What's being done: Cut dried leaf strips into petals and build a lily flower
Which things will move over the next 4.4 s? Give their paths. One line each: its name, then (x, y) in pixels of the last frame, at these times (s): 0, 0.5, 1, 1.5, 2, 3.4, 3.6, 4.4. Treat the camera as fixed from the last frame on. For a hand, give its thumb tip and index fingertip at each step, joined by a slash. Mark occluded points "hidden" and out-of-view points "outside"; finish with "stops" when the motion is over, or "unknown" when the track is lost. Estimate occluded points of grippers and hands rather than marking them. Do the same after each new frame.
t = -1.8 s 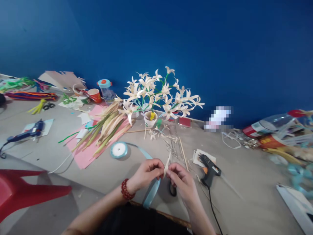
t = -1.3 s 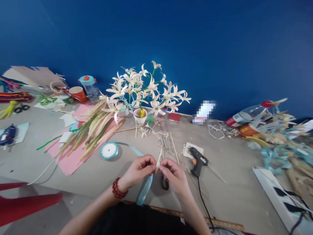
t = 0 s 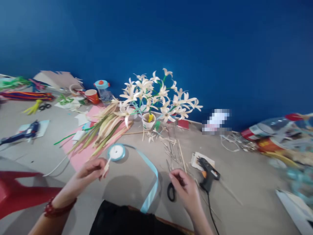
wide dried leaf: hidden hidden hidden (154, 169) (161, 167) (110, 132) hidden hidden
long narrow dried leaf strip: hidden hidden hidden hidden hidden (208, 171) (199, 166) (161, 169)
left hand: (107, 169)/(104, 178) (101, 151)/(102, 152) unknown
right hand: (170, 174)/(170, 180) (165, 173)/(165, 178) (173, 177)/(173, 183) (154, 176)/(155, 180) (161, 176)/(163, 182) (200, 173)/(201, 177) (195, 169)/(196, 176) (164, 179)/(166, 184)

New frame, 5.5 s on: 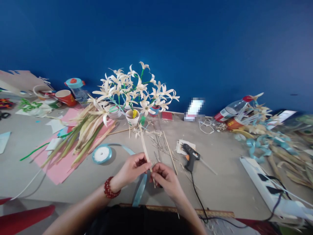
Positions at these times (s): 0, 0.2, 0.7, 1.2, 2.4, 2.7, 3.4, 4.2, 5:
long narrow dried leaf strip: (147, 157) (147, 155) (169, 159) (179, 162) (169, 158) (163, 159) (171, 167) (164, 166) (156, 167)
wooden stick: (170, 152) (170, 152) (167, 148) (162, 148) (152, 152) (154, 152) (151, 152) (162, 151) (154, 153)
left hand: (152, 164)/(150, 167) (151, 167)/(150, 171) (155, 174)/(154, 175) (160, 168)/(157, 173) (155, 166)/(155, 170) (154, 165)/(152, 169) (154, 164)/(151, 169) (152, 163)/(149, 166) (151, 164)/(149, 167)
right hand: (151, 172)/(154, 175) (153, 172)/(156, 177) (174, 161)/(172, 156) (166, 166)/(165, 174) (158, 165)/(158, 179) (159, 167)/(159, 181) (157, 169)/(155, 179) (165, 165)/(164, 184) (159, 167)/(160, 183)

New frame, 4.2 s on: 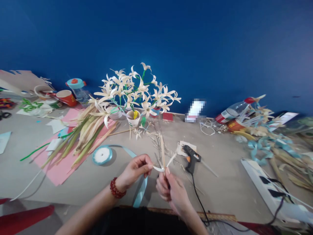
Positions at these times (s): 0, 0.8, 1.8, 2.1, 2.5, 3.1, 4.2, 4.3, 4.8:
long narrow dried leaf strip: (165, 168) (157, 169) (163, 171) (175, 169) (161, 168) (163, 165) (167, 162) (162, 162) (161, 156)
wooden stick: (163, 153) (156, 156) (160, 161) (166, 157) (153, 160) (153, 160) (155, 154) (155, 156) (177, 147)
left hand: (153, 164)/(150, 168) (152, 166)/(150, 169) (155, 172)/(153, 175) (156, 170)/(155, 174) (157, 173)/(155, 176) (157, 172)/(155, 175) (156, 166)/(154, 169) (156, 167)/(154, 171) (152, 159)/(152, 160)
right hand: (166, 167)/(165, 186) (160, 169)/(161, 186) (165, 172)/(167, 192) (170, 172)/(169, 191) (159, 172)/(162, 190) (159, 172)/(161, 188) (159, 167)/(161, 181) (161, 165)/(163, 183) (178, 163)/(178, 153)

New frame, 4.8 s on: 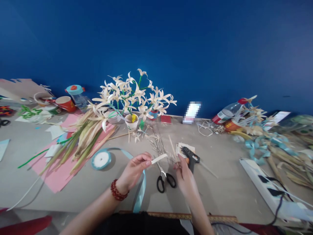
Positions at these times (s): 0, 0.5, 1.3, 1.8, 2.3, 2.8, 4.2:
long narrow dried leaf strip: (159, 159) (155, 152) (147, 157) (148, 154) (144, 149) (145, 151) (152, 153)
wooden stick: (173, 149) (172, 157) stops
black-handled scissors: (163, 175) (164, 175) (170, 179) (178, 184) (161, 184) (159, 180) (165, 181)
left hand: (150, 162)/(150, 163) (152, 164)/(150, 162) (146, 159)/(145, 161) (146, 152)/(144, 156) (143, 148)/(141, 152) (146, 152)/(146, 156) (155, 155)/(153, 160)
right hand: (177, 165)/(177, 155) (167, 183)/(169, 181) (176, 183)/(175, 179) (175, 192)/(173, 186) (160, 202)/(160, 190) (159, 190)/(160, 186) (163, 189)/(167, 190)

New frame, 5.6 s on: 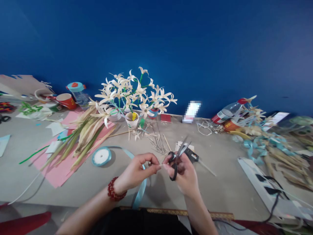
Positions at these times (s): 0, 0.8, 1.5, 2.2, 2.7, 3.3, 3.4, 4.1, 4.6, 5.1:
long narrow dried leaf strip: (161, 165) (157, 157) (156, 154) (156, 158) (162, 171) (160, 156) (159, 156) (157, 152) stops
black-handled scissors: (176, 159) (160, 172) (160, 170) (162, 175) (178, 167) (180, 169) (175, 166) (162, 179) stops
left hand: (161, 166)/(160, 170) (158, 156)/(158, 163) (156, 153)/(157, 161) (156, 156)/(156, 161) (165, 173)/(160, 174) (162, 163)/(161, 167) (160, 161)/(160, 167) (157, 162)/(155, 167) stops
right hand: (165, 163)/(170, 160) (154, 178)/(157, 178) (155, 174)/(160, 179) (156, 181)/(164, 183) (165, 171)/(169, 165) (165, 168)/(171, 166) (162, 169)/(167, 167) (159, 186)/(163, 188) (158, 185)/(163, 188) (161, 188)/(163, 189)

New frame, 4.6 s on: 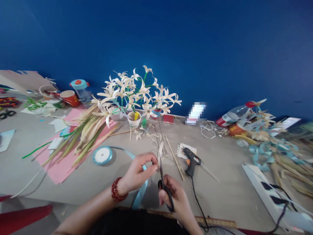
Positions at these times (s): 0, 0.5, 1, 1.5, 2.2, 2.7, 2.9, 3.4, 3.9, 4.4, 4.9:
long narrow dried leaf strip: (160, 154) (160, 154) (159, 154) (155, 162) (158, 169) (158, 165) (156, 162) (156, 163) stops
black-handled scissors: (163, 181) (163, 182) (164, 182) (168, 178) (177, 167) (175, 167) (164, 176) (163, 179) (162, 179) (166, 176) (173, 168)
right hand: (158, 189)/(164, 192) (161, 192)/(164, 193) (162, 191)/(166, 194) (164, 181)/(169, 188) (162, 173)/(169, 167) (162, 170)/(167, 166) (159, 183)/(165, 183) (158, 189)/(165, 187) (157, 189)/(166, 188) (159, 186)/(165, 184) (159, 172)/(166, 167)

